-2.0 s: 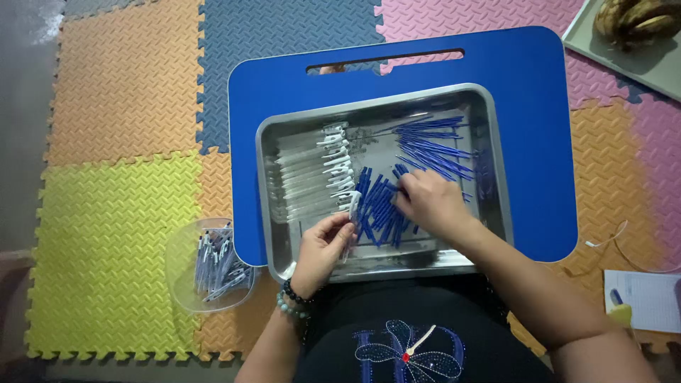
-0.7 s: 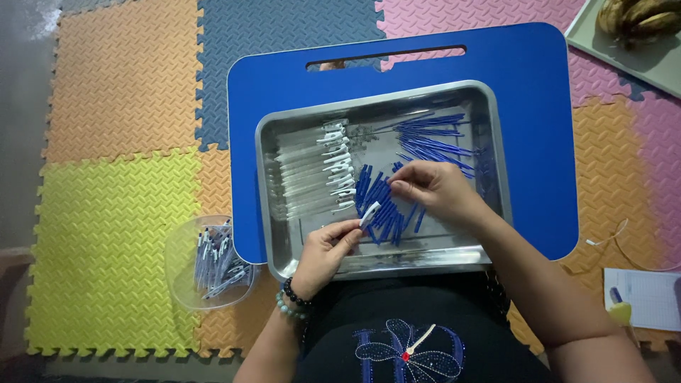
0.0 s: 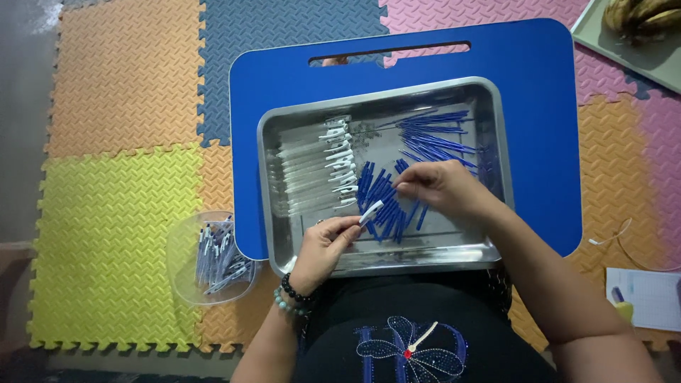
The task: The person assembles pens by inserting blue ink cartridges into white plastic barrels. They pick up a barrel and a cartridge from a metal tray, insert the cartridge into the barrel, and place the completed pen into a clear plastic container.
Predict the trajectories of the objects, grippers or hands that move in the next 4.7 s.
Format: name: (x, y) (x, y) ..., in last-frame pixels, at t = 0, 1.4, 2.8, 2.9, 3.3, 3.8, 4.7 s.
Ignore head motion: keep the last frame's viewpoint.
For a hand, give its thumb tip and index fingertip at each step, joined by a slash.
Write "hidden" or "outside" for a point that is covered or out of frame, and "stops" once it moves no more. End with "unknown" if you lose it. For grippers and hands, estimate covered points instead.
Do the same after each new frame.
clear pen barrel with white clip: (363, 220) (365, 219) (241, 201) (197, 219) hidden hidden hidden
clear pen barrel with white clip: (327, 206) (327, 206) (327, 206) (327, 206) (327, 206) (335, 212) (352, 215)
short blue pen insert: (387, 193) (380, 206) hidden hidden hidden hidden hidden
left hand: (362, 230)/(367, 222) (363, 228)/(366, 221) (242, 213)/(243, 204) (196, 232)/(196, 227) (304, 220)/(309, 216) (332, 220)/(333, 212) (353, 225)/(355, 214)
right hand: (401, 188)/(400, 193) (388, 199)/(393, 202) (398, 159)/(401, 157) (388, 162)/(397, 165) (388, 165)/(395, 162) (396, 184)/(392, 173) (430, 194)/(433, 187)

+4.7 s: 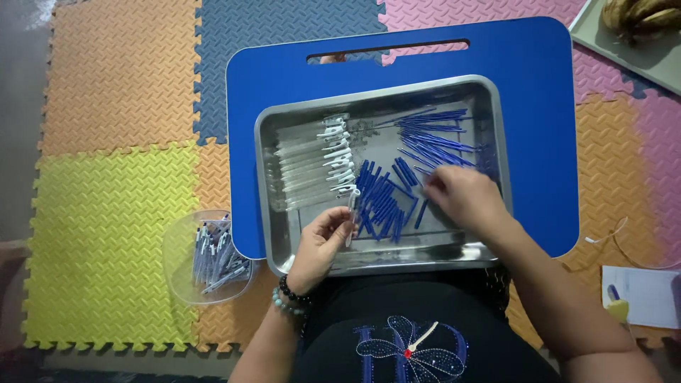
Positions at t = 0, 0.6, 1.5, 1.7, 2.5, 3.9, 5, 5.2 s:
clear pen barrel with white clip: (351, 213) (351, 211) (370, 221) (366, 215) (358, 175) (366, 212) (373, 222) (370, 223)
thin blue ink cartridge: hidden (435, 177) (398, 194) hidden hidden hidden hidden hidden
short blue pen insert: (420, 214) (420, 214) (420, 214) (420, 214) hidden (388, 182) (389, 191) (387, 190)
left hand: (351, 223)/(354, 212) (352, 222)/(350, 209) (366, 231)/(371, 219) (363, 224)/(368, 214) (369, 196)/(345, 139) (366, 228)/(367, 210) (369, 240)/(374, 221) (367, 241)/(372, 221)
right hand: (429, 193)/(432, 185) (437, 184)/(439, 179) (417, 181)/(410, 185) (406, 86)/(388, 64) (430, 212)/(427, 212) (392, 175)/(397, 165) (391, 187)/(392, 178) (396, 188)/(389, 176)

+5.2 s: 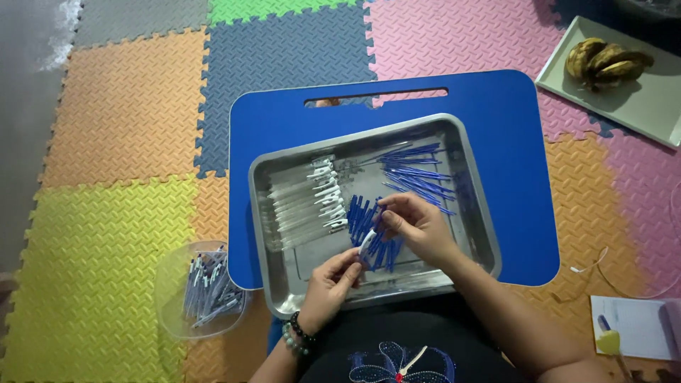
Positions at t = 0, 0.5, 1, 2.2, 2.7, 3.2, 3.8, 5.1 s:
clear pen barrel with white clip: (362, 251) (371, 263) (373, 275) (360, 236) (363, 242) (363, 244) (358, 248) (215, 250)
short blue pen insert: (378, 220) (396, 237) (405, 252) (379, 203) (380, 212) hidden hidden hidden
left hand: (359, 269)/(364, 250) (368, 279)/(376, 262) (368, 286)/(380, 272) (354, 259)/(359, 237) (356, 264)/(363, 243) (354, 264)/(362, 246) (353, 265)/(356, 246) (231, 243)/(228, 235)
right hand: (385, 218)/(379, 207) (404, 235)/(400, 227) (416, 248)/(411, 240) (379, 203)/(376, 192) (383, 208)/(373, 204) (382, 216)/(383, 224) (376, 217)/(384, 231) (354, 219)/(355, 198)

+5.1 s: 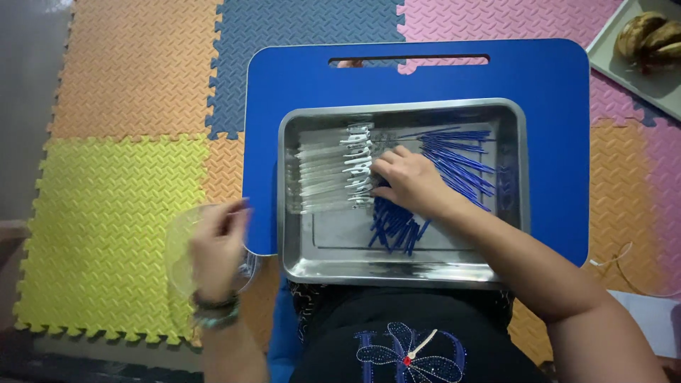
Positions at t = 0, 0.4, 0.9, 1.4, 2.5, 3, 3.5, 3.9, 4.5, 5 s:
clear pen barrel with white clip: (339, 200) (339, 200) (344, 198) (360, 208) (386, 227) (375, 218) (378, 223) (382, 227) (369, 220) (366, 215)
thin blue ink cartridge: hidden hidden hidden hidden hidden (463, 181) (421, 194) (409, 201) hidden hidden
short blue pen insert: hidden hidden (404, 163) (404, 163) (404, 163) (404, 163) (404, 163) (404, 163) (404, 165) (384, 184)
left hand: (247, 211)/(245, 202) (331, 218)/(334, 204) (337, 208)/(341, 201) (353, 223)/(355, 209) (377, 240)/(384, 224) (364, 233)/(373, 219) (371, 235)/(379, 222) (374, 238)/(384, 225) (364, 230)/(373, 216) (363, 230)/(371, 216)
right hand: (375, 195)/(378, 172) (394, 155)/(402, 150) (415, 138)/(414, 133) (396, 175)/(397, 177) (407, 206)/(401, 200) (464, 180)/(467, 177) (437, 196)/(433, 189) (431, 193)/(422, 192) (411, 156)/(415, 162) (391, 188)/(387, 180)

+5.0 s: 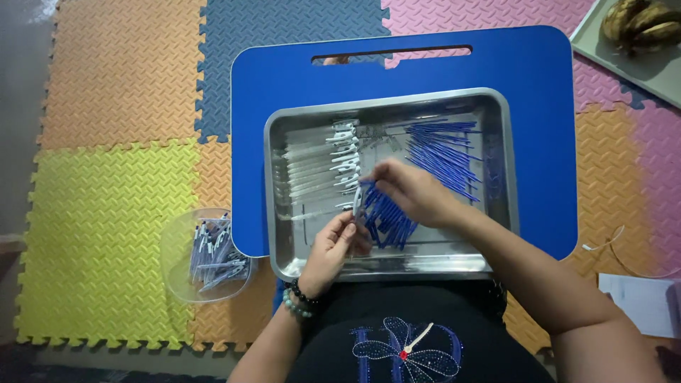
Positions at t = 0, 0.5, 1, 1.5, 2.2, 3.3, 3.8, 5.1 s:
clear pen barrel with white clip: (354, 212) (356, 213) (366, 219) (366, 218) (367, 219) (189, 216) hidden hidden
clear pen barrel with white clip: (327, 211) (327, 211) (327, 211) (327, 211) (327, 211) (327, 211) (330, 210) (369, 218)
short blue pen insert: (369, 180) (376, 180) (385, 184) (387, 187) (382, 199) hidden hidden hidden
left hand: (352, 226)/(360, 212) (353, 227)/(360, 213) (360, 231)/(368, 219) (358, 231)/(365, 219) (358, 230)/(367, 222) (183, 231)/(185, 221) (329, 222)/(335, 214) (366, 233)/(367, 216)
right hand: (376, 183)/(372, 175) (389, 183)/(389, 179) (391, 184)/(392, 174) (388, 189)/(390, 187) (387, 195)/(386, 195) (378, 163)/(381, 169) (392, 170)/(395, 173) (383, 201)/(384, 191)

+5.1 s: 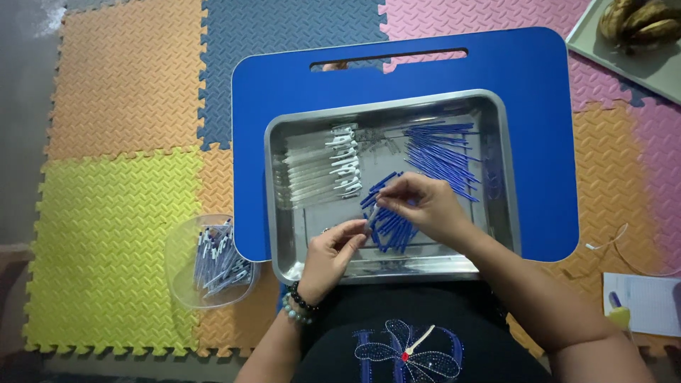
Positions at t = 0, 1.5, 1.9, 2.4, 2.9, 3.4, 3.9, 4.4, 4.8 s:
clear pen barrel with white clip: (369, 221) (359, 222) (362, 225) (350, 218) (360, 223) (369, 228) (367, 227) (368, 229) (326, 213)
short blue pen insert: hidden hidden hidden (412, 203) (391, 202) (395, 195) (387, 205) hidden hidden
left hand: (366, 236)/(368, 219) (360, 232)/(359, 221) (365, 234)/(364, 222) (353, 227)/(351, 212) (360, 234)/(362, 219) (371, 241)/(372, 226) (365, 242)/(365, 228) (369, 247)/(368, 230) (323, 227)/(325, 215)
right hand: (383, 204)/(383, 194) (415, 197)/(411, 188) (397, 194)/(383, 194) (418, 214)/(423, 204) (405, 208)/(404, 203) (401, 190)/(400, 183) (394, 201)/(391, 202) (391, 206)/(388, 207) (383, 205)/(378, 192)

